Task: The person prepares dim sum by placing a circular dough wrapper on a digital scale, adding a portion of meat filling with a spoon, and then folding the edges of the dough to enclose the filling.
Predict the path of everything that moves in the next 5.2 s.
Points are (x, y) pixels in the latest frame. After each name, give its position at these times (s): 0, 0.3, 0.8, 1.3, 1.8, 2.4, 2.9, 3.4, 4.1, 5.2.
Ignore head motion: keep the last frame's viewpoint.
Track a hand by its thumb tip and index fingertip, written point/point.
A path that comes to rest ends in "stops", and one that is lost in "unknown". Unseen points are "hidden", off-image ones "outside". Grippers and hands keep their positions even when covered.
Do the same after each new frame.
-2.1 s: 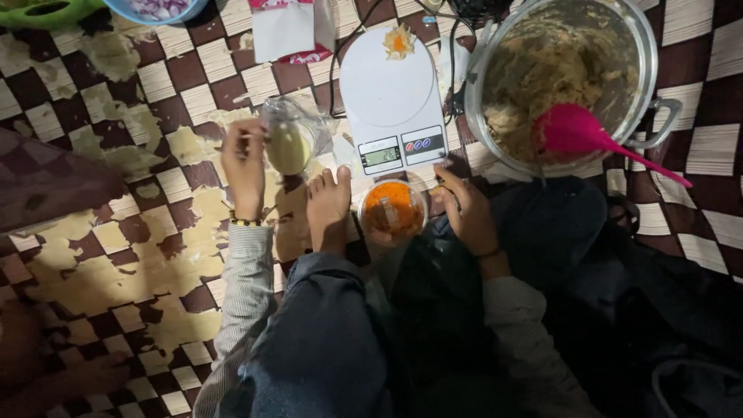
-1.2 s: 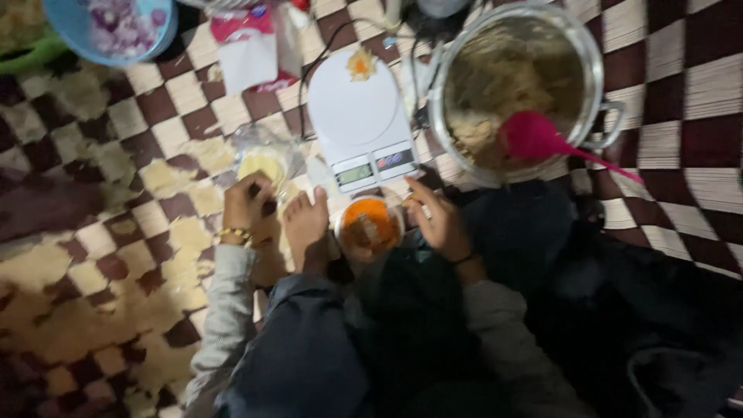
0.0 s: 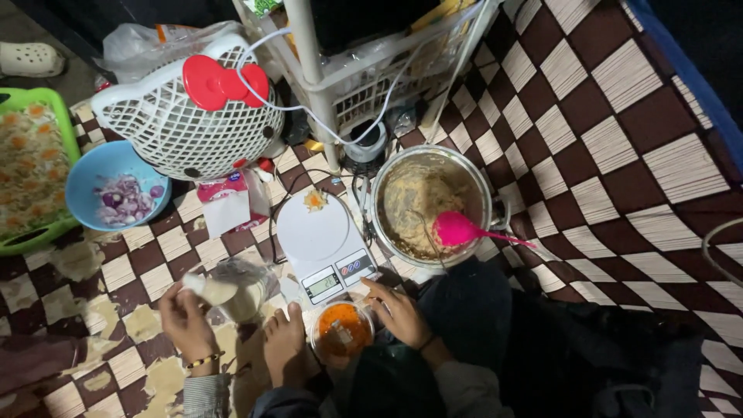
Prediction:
round dough wrapper: (209, 289) (334, 258) (349, 250) (336, 267) (337, 270) (369, 281) (375, 279) (376, 281) (370, 284) (367, 283)
long metal spoon: (433, 242) (433, 242) (433, 242) (433, 242) hidden hidden hidden (431, 222) hidden (434, 210)
left hand: (188, 294)/(181, 286) (309, 252)/(317, 241) (309, 241)/(349, 226) (315, 249)/(337, 230) (321, 251)/(339, 233) (359, 260)/(378, 249) (366, 258)/(383, 246) (367, 261)/(385, 248) (363, 262)/(380, 250) (360, 261)/(378, 249)
right hand: (372, 303)/(363, 278) (377, 262)/(365, 233) (344, 265)/(359, 231) (432, 273)/(438, 243) (466, 236)/(460, 228) (454, 176)/(459, 192) (443, 197)/(450, 195) (434, 222)/(435, 219) (441, 218)/(441, 218) (438, 224)/(433, 218)

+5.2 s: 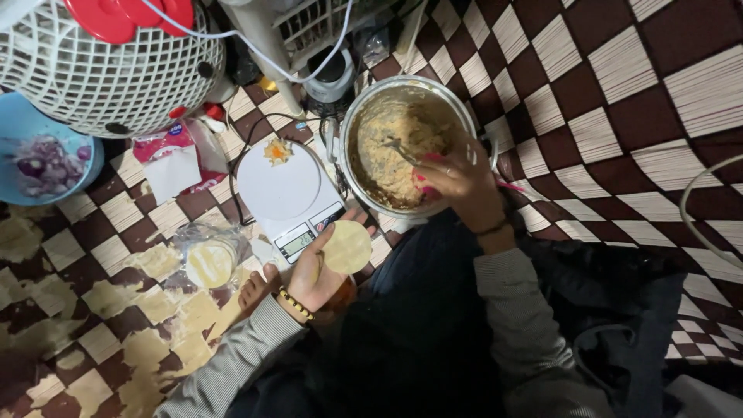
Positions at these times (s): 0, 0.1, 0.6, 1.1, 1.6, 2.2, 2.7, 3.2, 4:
long metal spoon: (416, 161) (411, 164) (425, 174) (417, 162) (420, 162) (415, 160) (404, 170) (406, 166) (409, 199)
right hand: (421, 177)/(415, 170) (413, 185)/(410, 177) (422, 194)/(413, 189) (415, 171)/(418, 168) (422, 165)/(422, 164) (412, 164)/(418, 170) (411, 171)/(414, 177) (424, 163)/(419, 163) (417, 219)/(431, 196)

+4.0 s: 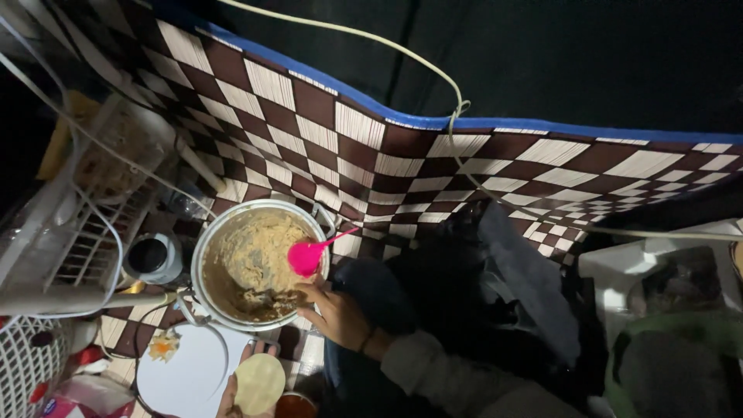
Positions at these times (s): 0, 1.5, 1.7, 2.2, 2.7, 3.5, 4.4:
round dough wrapper: (260, 382) (254, 387) (251, 387) (248, 386) (242, 390) (234, 397) (234, 396)
long metal spoon: (284, 302) (288, 286) (288, 286) (288, 286) (288, 286) (301, 276) (259, 276)
left hand: (231, 372)/(248, 346) (225, 380)/(243, 354) (227, 379)/(243, 352) (222, 380)/(239, 352) (215, 386)/(228, 358) (210, 391)/(224, 363) (209, 390)/(221, 362)
right hand: (297, 315)/(293, 289) (332, 288)/(332, 263) (333, 288)/(333, 264) (333, 284)/(330, 263) (308, 312)/(305, 266) (324, 273)/(326, 254) (257, 271)/(262, 279)

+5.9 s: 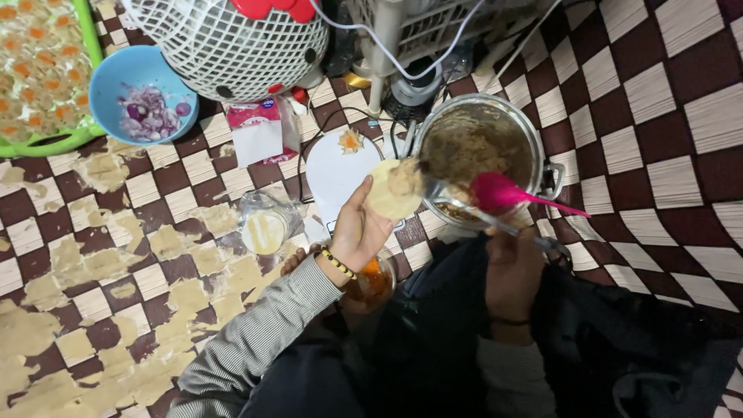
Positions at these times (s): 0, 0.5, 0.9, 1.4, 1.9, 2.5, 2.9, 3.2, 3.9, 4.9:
round dough wrapper: (394, 189) (388, 192) (387, 194) (391, 202) (383, 193) (362, 200) (368, 203) (368, 207) (371, 207) (364, 213)
long metal spoon: (482, 216) (477, 234) (468, 234) (465, 235) (481, 223) (478, 192) (467, 190) (463, 181) (478, 186) (476, 220)
left hand: (372, 176)/(393, 170) (364, 185)/(384, 175) (362, 188)/(387, 177) (369, 192)/(390, 184) (357, 186)/(383, 175) (338, 193)/(360, 180) (344, 195)/(364, 183) (345, 199)/(366, 188) (349, 200)/(369, 191) (347, 204)/(362, 196)
right hand: (524, 230)/(518, 234) (513, 255)/(502, 240) (515, 268)/(491, 252) (511, 266)/(502, 242) (528, 256)/(496, 235) (489, 196)/(485, 202) (462, 198)/(463, 194) (467, 193)/(463, 187) (479, 193)/(482, 192) (468, 238)/(484, 221)

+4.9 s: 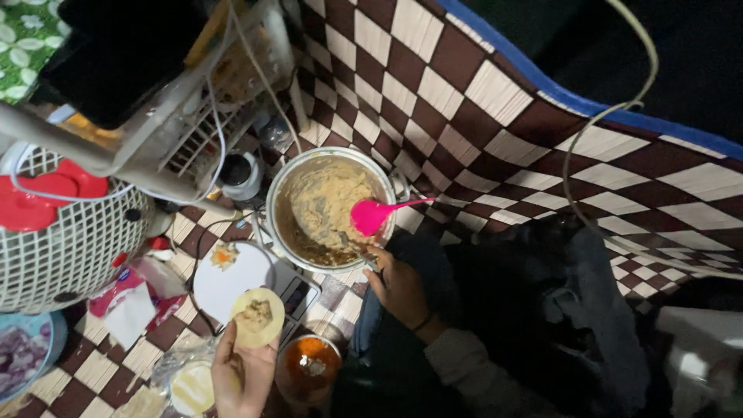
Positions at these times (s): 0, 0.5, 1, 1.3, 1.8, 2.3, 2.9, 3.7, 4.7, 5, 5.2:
round dough wrapper: (257, 317) (258, 316) (256, 314) (258, 315) (244, 305) (177, 377) (185, 365) (223, 346) (245, 345) (263, 340) (263, 317)
left hand: (232, 323)/(249, 302) (231, 321)/(247, 300) (230, 319)/(245, 300) (231, 319)/(250, 299) (215, 304)/(233, 284) (136, 394)/(159, 360) (142, 400)/(153, 359) (167, 395)/(175, 356) outside (202, 414)/(189, 411) (189, 366)/(179, 357)
right hand: (366, 273)/(370, 250) (368, 283)/(370, 262) (355, 293)/(351, 276) (355, 292)/(352, 276) (359, 274)/(366, 253) (289, 287)/(263, 284) (221, 322)/(209, 312) (247, 315)/(226, 318) (271, 315)/(256, 322) (285, 316)/(269, 318) (281, 293)/(268, 291)

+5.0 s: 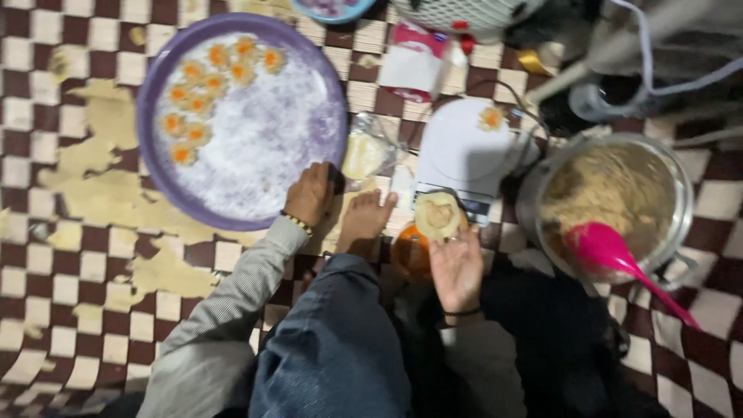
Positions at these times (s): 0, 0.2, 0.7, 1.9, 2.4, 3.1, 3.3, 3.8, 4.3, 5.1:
round dough wrapper: (438, 215) (447, 198) (468, 176) (460, 209) (462, 213) (458, 217) (459, 218) (445, 190) (463, 182) (477, 197)
carrot-topped dumpling: (490, 117) (490, 117) (490, 117) hidden (411, 120) (311, 85) (284, 76) (291, 75) stops
left hand: (331, 184)/(329, 171) (383, 159)/(383, 144) (480, 122)/(510, 115) (486, 126)/(494, 128) (421, 134)/(424, 121) (270, 84)/(296, 65) (283, 83)/(278, 63) (399, 154)/(449, 162) (430, 147)/(479, 151) (453, 162)/(495, 166)
right hand: (472, 226)/(463, 211) (483, 207)/(472, 189) (500, 173)/(494, 161) (488, 215)/(481, 199) (490, 219)/(480, 203) (450, 238)/(482, 221) (473, 228)/(474, 211) (478, 203)/(485, 173) (513, 233)/(548, 208) (611, 246)/(619, 244)

